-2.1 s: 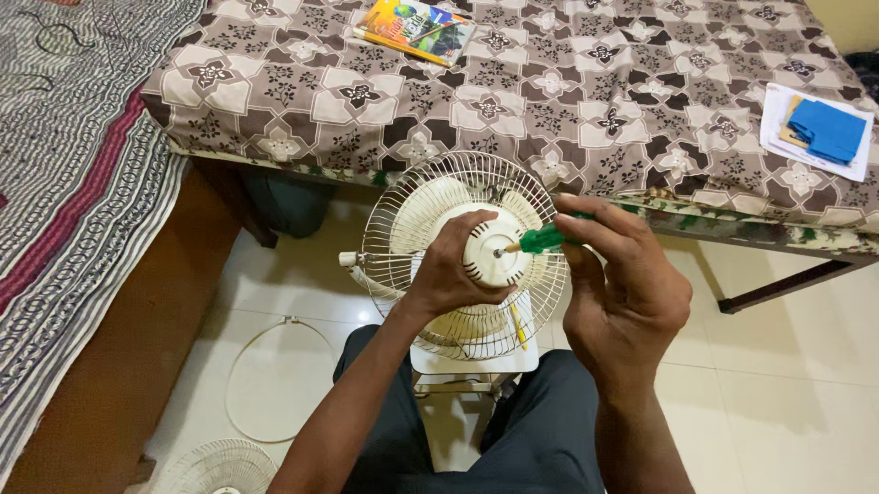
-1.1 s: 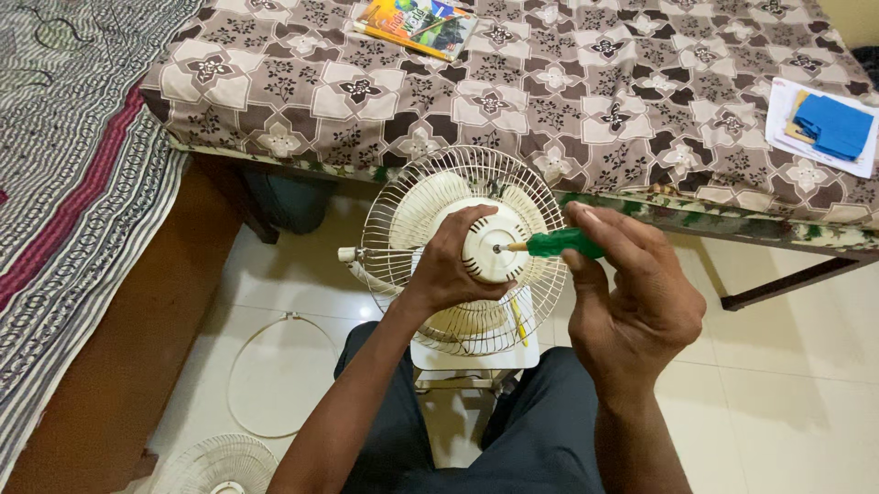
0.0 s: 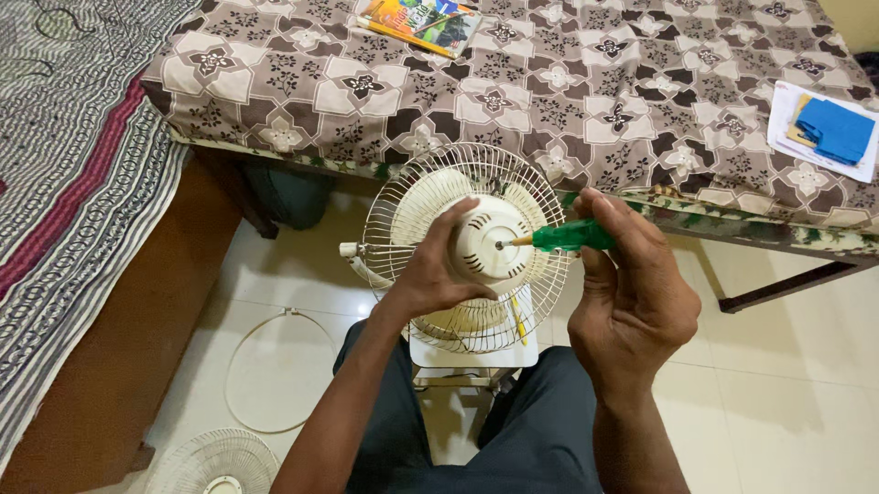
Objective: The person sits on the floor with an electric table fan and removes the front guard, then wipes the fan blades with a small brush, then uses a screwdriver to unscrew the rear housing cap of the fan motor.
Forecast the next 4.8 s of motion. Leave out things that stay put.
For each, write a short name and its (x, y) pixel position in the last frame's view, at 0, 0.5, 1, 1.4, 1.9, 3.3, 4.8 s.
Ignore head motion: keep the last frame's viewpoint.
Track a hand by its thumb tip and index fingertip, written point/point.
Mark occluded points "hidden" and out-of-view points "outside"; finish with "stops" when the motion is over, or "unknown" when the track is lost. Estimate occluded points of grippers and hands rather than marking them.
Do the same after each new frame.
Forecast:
green-handled screwdriver: (552, 237) (548, 245) (551, 245) (553, 245) (553, 245) (547, 244) (577, 289)
left hand: (495, 294)/(469, 201) (416, 264)/(415, 236) (450, 275)/(448, 252) (459, 276)/(454, 253) (466, 278)/(456, 250) (479, 278)/(461, 246) (495, 319)/(480, 278)
right hand: (581, 241)/(602, 201) (554, 248)/(589, 221) (556, 247)/(587, 222) (572, 248)/(592, 218) (576, 250)/(598, 223) (564, 237)/(580, 222) (611, 282)/(632, 253)

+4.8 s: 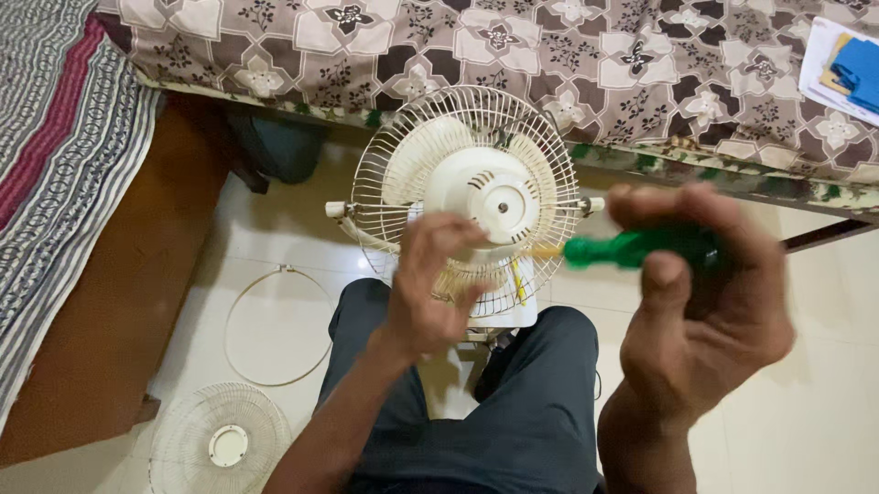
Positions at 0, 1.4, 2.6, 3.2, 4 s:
green-handled screwdriver: (593, 251) (434, 262) (448, 174) (448, 172) (472, 157)
left hand: (495, 282)/(480, 236) (446, 289)/(447, 302) (482, 202)/(477, 177) (481, 199)/(476, 173) (465, 189)/(482, 183)
right hand: (636, 243)/(663, 209) (510, 206)/(515, 197) (508, 213)/(525, 199) (517, 210)/(520, 197) (563, 181)/(563, 143)

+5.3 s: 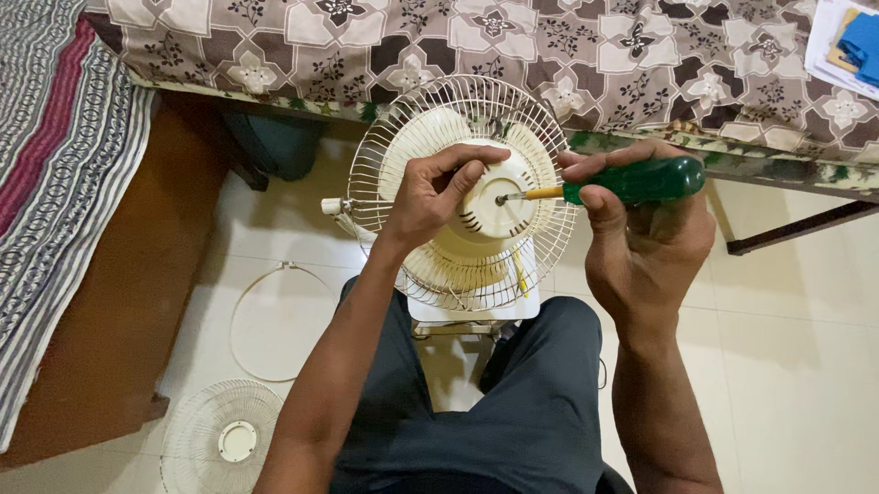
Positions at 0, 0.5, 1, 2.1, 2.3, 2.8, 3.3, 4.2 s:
green-handled screwdriver: (593, 188) (578, 199) (582, 196) (596, 175) (600, 171) (609, 174) (628, 176) (585, 206)
right hand: (585, 184)/(615, 158) (546, 209)/(609, 166) (553, 202)/(619, 165) (583, 143)/(633, 132) (598, 150)/(637, 134) (606, 157)/(652, 154) (636, 155)/(663, 149) (557, 200)/(623, 176)

